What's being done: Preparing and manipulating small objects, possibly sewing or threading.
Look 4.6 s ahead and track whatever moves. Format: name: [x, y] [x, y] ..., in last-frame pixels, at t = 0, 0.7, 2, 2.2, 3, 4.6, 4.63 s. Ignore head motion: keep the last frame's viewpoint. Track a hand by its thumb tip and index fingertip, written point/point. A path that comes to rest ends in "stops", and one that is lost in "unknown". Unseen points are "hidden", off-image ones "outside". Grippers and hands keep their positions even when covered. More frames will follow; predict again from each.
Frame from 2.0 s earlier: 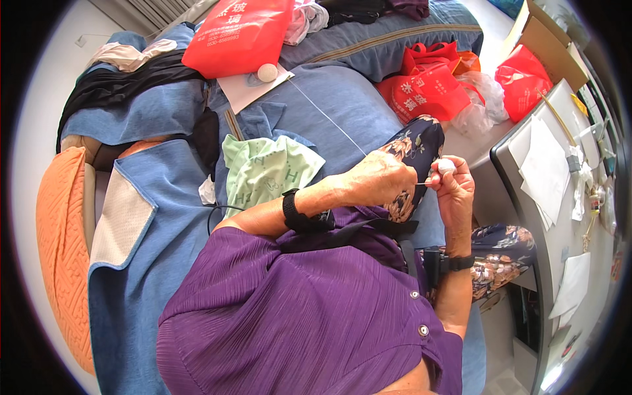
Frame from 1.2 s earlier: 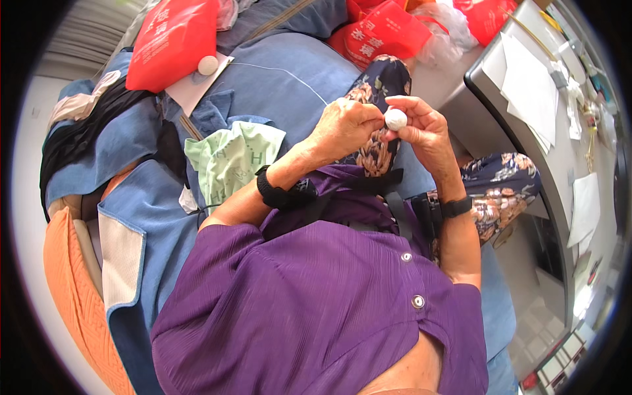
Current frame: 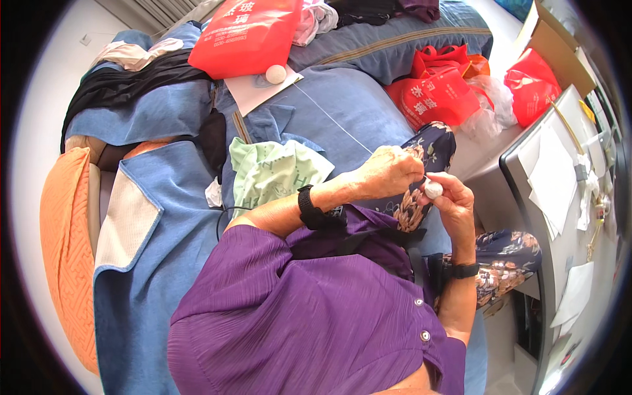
large white yarn ball: [275, 74] hidden [363, 118] [357, 118] [239, 99] outside outside
small white yarn ball: [433, 190] [435, 182] [521, 178] [516, 178] [505, 173] [439, 217] [444, 221]
left hand: [418, 176]/[417, 174] [275, 74]/[270, 72] [339, 117]/[360, 96] [310, 113]/[355, 90] [213, 104]/[259, 38] outside outside
right hand: [435, 199]/[431, 172] [437, 189]/[431, 171] [525, 183]/[519, 174] [520, 180]/[515, 173] [508, 172]/[507, 169] [442, 229]/[434, 209] [447, 236]/[438, 214]

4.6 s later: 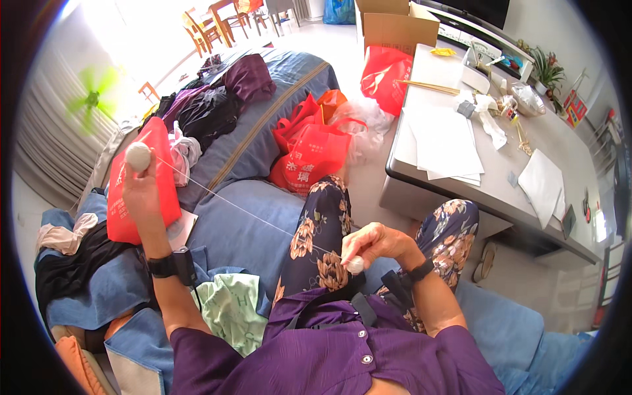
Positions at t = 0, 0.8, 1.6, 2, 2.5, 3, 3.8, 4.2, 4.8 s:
large white yarn ball: [138, 156] [175, 211] [182, 145] [226, 193] [240, 219] [324, 203] [340, 196] [327, 173] [308, 143]
small white yarn ball: [355, 265] [439, 168] [353, 238] [409, 197] [410, 171] [360, 193] hidden hidden hidden
left hand: [126, 165]/[133, 152] [159, 221]/[169, 201] [167, 151]/[175, 137] [211, 197]/[219, 186] [213, 227]/[235, 205] [314, 207]/[318, 187] [343, 201]/[346, 182] [330, 171]/[336, 164] [259, 91]/[263, 88]
right hand: [366, 273]/[346, 263] [446, 180]/[438, 161] [358, 247]/[345, 236] [412, 211]/[404, 183] [415, 173]/[410, 167] [363, 194]/[356, 190] [348, 197]/[348, 187] [343, 179]/[341, 169] [362, 198]/[361, 195]

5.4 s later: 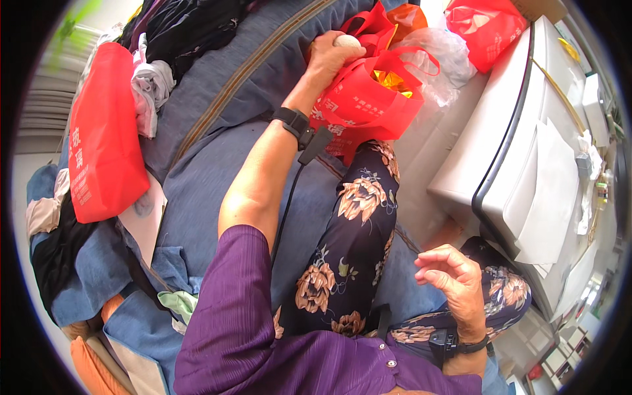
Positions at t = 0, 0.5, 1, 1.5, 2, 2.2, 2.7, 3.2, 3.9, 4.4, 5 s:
large white yarn ball: [347, 45] [393, 105] [386, 93] [351, 74] [360, 75] [360, 75] [360, 75] hidden hidden hidden hidden
red tote bag with gold foil contents: [367, 102] [362, 114] [366, 118] [370, 111] [360, 111] stops
left hand: [362, 48]/[354, 39] [391, 116]/[393, 98] [395, 105]/[386, 83] [356, 62]/[355, 69] [351, 76]/[351, 78] [353, 69]/[355, 69] [354, 65]/[351, 60] [228, 90]/[232, 87] [230, 236]/[209, 208] [247, 275]/[226, 241] [247, 280]/[228, 260]
right hand: [424, 274]/[423, 260] [418, 274]/[416, 262] [418, 275]/[416, 263] [417, 274]/[415, 260] [416, 273]/[413, 260] [418, 274]/[415, 262] [415, 273]/[411, 260] [426, 255]/[420, 245] [417, 231]/[412, 222] [419, 226]/[416, 219] [439, 230]/[436, 222]

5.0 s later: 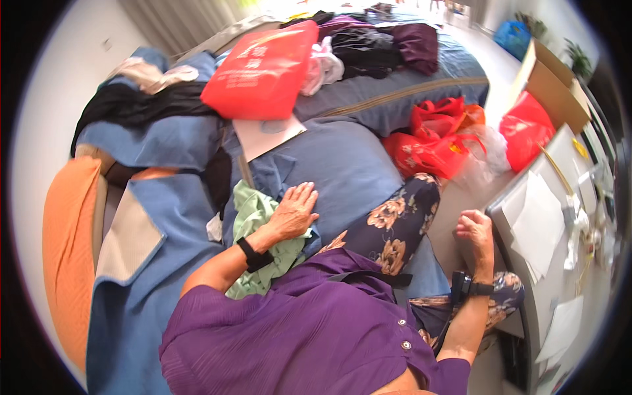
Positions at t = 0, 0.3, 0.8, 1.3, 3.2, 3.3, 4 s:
left hand: [314, 218]/[314, 193] [306, 215]/[306, 192] [306, 213]/[307, 191] [308, 209]/[307, 189] [326, 179]/[327, 158] [326, 178]/[327, 158] [329, 179]/[330, 154]
right hand: [462, 216]/[460, 214] [460, 215]/[458, 215] [463, 222]/[462, 221] [471, 217]/[468, 217] [490, 214]/[488, 211] [491, 216]/[490, 213] [473, 330]/[480, 326]

